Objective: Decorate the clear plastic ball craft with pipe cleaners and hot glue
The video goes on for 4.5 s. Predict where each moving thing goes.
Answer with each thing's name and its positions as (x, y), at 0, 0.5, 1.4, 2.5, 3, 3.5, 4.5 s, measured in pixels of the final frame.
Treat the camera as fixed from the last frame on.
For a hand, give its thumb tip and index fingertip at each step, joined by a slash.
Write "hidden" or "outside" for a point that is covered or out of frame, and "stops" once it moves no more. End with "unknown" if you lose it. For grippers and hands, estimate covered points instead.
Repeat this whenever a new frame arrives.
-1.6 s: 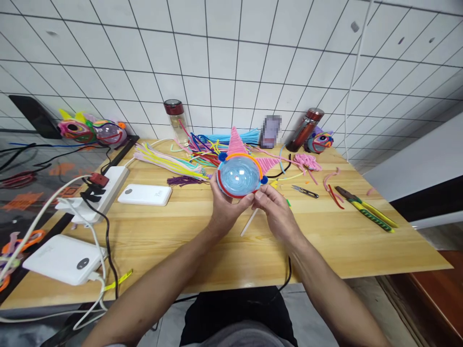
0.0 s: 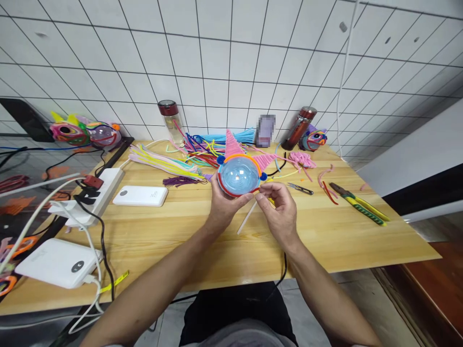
clear plastic ball craft with pink ears: (239, 174) (239, 175) (245, 146) (259, 129) (263, 131) (267, 134) (261, 149)
yellow and green pliers: (357, 202) (357, 202) (405, 183) (297, 166) (292, 172) (297, 173) (308, 175)
left hand: (253, 193)/(224, 168) (252, 195)/(223, 168) (264, 167)/(224, 138) (286, 153)/(231, 121) (289, 158)/(236, 121) (294, 159)/(238, 125) (281, 171)/(237, 141)
right hand: (257, 192)/(261, 188) (273, 199)/(273, 196) (402, 185)/(376, 185) (276, 172)/(275, 173) (272, 171)/(271, 168) unknown

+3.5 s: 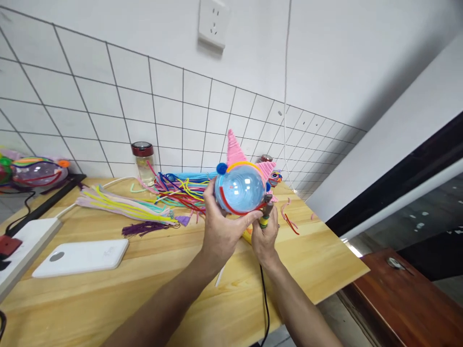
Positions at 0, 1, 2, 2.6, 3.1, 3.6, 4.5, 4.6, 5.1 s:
clear plastic ball craft with pink ears: (242, 187) (237, 196) (240, 199) (244, 199) (240, 198) (243, 196) (240, 192) (237, 191) (235, 189)
yellow and green pliers: (268, 217) (281, 218) (284, 223) (279, 222) (273, 219) (268, 220) (269, 220) (274, 217) (293, 227)
left hand: (264, 208)/(218, 177) (255, 217)/(216, 189) (260, 224)/(219, 194) (263, 221)/(224, 194) (258, 216)/(221, 195) (260, 214)/(224, 193) (257, 209)/(220, 189) (255, 207)/(218, 188) (252, 206)/(218, 187)

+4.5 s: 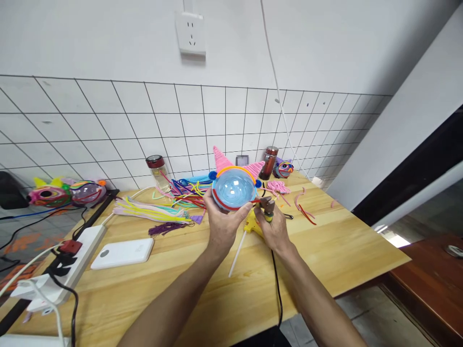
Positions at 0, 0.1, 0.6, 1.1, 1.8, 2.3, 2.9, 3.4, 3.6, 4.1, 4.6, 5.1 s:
clear plastic ball craft with pink ears: (235, 187) (232, 186) (231, 185) (234, 188) (239, 189) (222, 179) (243, 204) (240, 237) (235, 250) (223, 279) (216, 278) (224, 256)
yellow and green pliers: (268, 211) (274, 207) (305, 217) (316, 222) (338, 230) stops
left hand: (252, 201)/(218, 187) (250, 199)/(216, 186) (248, 199)/(217, 186) (250, 202)/(221, 188) (254, 205)/(226, 189) (241, 197)/(207, 176) (261, 222)/(221, 192) (257, 260)/(225, 225) (228, 263)/(221, 236) (212, 301)/(211, 264) (216, 313)/(204, 267) (218, 273)/(211, 252)
right hand: (255, 207)/(252, 200) (258, 205)/(255, 199) (316, 224)/(311, 208) (324, 228)/(323, 207) (303, 208)/(303, 206) (265, 216)/(266, 215) (265, 222)/(267, 216) (263, 248)/(268, 246) (258, 257)/(263, 253) (244, 285)/(254, 276) (235, 296)/(249, 272) (238, 269)/(251, 256)

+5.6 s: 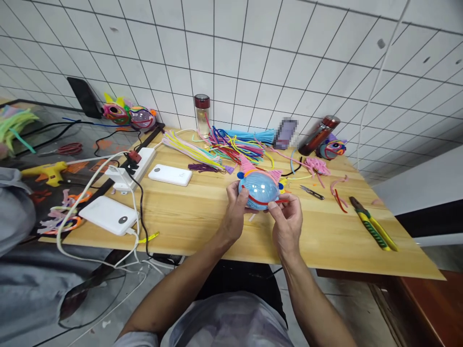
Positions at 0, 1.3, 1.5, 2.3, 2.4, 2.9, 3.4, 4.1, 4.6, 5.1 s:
clear plastic ball craft with pink ears: (260, 187) (279, 177) (276, 174) (270, 175) (270, 175) (272, 175) (272, 174) (268, 175) stops
left hand: (247, 186)/(244, 184) (247, 180)/(241, 187) (250, 180)/(243, 187) (247, 182)/(237, 188) (248, 181)/(237, 188) (247, 178)/(236, 187) (246, 180)/(233, 188) (248, 180)/(240, 188) (249, 183)/(247, 185) (247, 181)/(240, 190)
right hand: (269, 201)/(278, 198) (291, 185)/(285, 171) (288, 182)/(282, 170) (280, 182)/(275, 171) (280, 181)/(275, 171) (281, 181)/(277, 171) (280, 180)/(277, 170) (275, 183)/(275, 176) (266, 186)/(274, 175) (269, 184)/(278, 174)

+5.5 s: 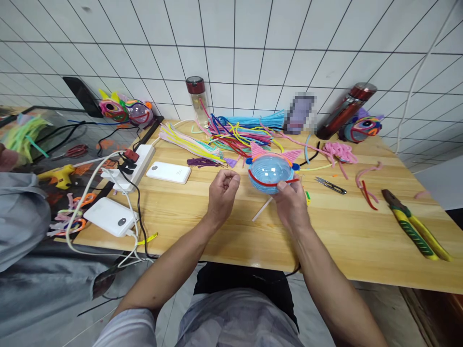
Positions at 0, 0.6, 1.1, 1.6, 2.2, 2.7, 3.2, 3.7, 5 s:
clear plastic ball craft with pink ears: (271, 173) (260, 176) (258, 175) (243, 167) (241, 167) (234, 161) (238, 163) (240, 164) (244, 167)
yellow hot glue gun: hidden (294, 190) (294, 190) (291, 185) (292, 184) (324, 183) (300, 195) (300, 204) (300, 210)
left hand: (242, 176)/(238, 177) (261, 186)/(255, 175) (262, 191)/(250, 174) (254, 190)/(228, 159) (255, 193)/(216, 153) (246, 185)/(217, 152) (248, 188)/(222, 155) (249, 190)/(228, 158) (255, 194)/(233, 163)
right hand: (276, 180)/(280, 171) (267, 182)/(270, 174) (261, 187)/(266, 176) (291, 192)/(297, 179) (299, 196)/(297, 184) (305, 193)/(307, 186) (287, 207)/(280, 205) (285, 214)/(278, 210) (285, 217)/(283, 219)

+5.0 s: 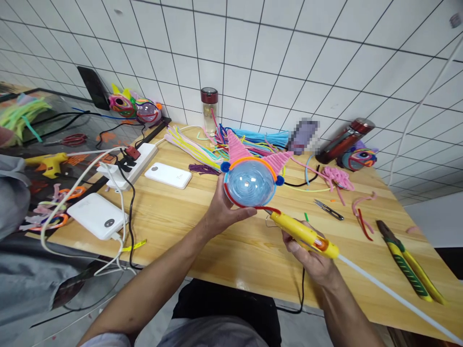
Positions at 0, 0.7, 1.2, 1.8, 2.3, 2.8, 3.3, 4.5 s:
clear plastic ball craft with pink ears: (250, 182) (251, 183) (250, 182) (250, 184) (254, 189) (258, 193) stops
yellow hot glue gun: (303, 234) (304, 238) (305, 239) (309, 237) (323, 218) (314, 213) (312, 214) (324, 228)
left hand: (259, 212)/(238, 176) (261, 214)/(239, 176) (260, 213)/(238, 177) (259, 213)/(236, 175) (267, 216)/(235, 176) (268, 222)/(242, 184) (272, 230)/(247, 182) (273, 223)/(244, 184)
right hand: (287, 239)/(284, 241) (288, 239)/(289, 245) (288, 240)/(289, 246) (289, 238)/(291, 243) (282, 219)/(295, 211) (273, 211)/(285, 205) (273, 215)/(285, 208) (280, 218)/(294, 215)

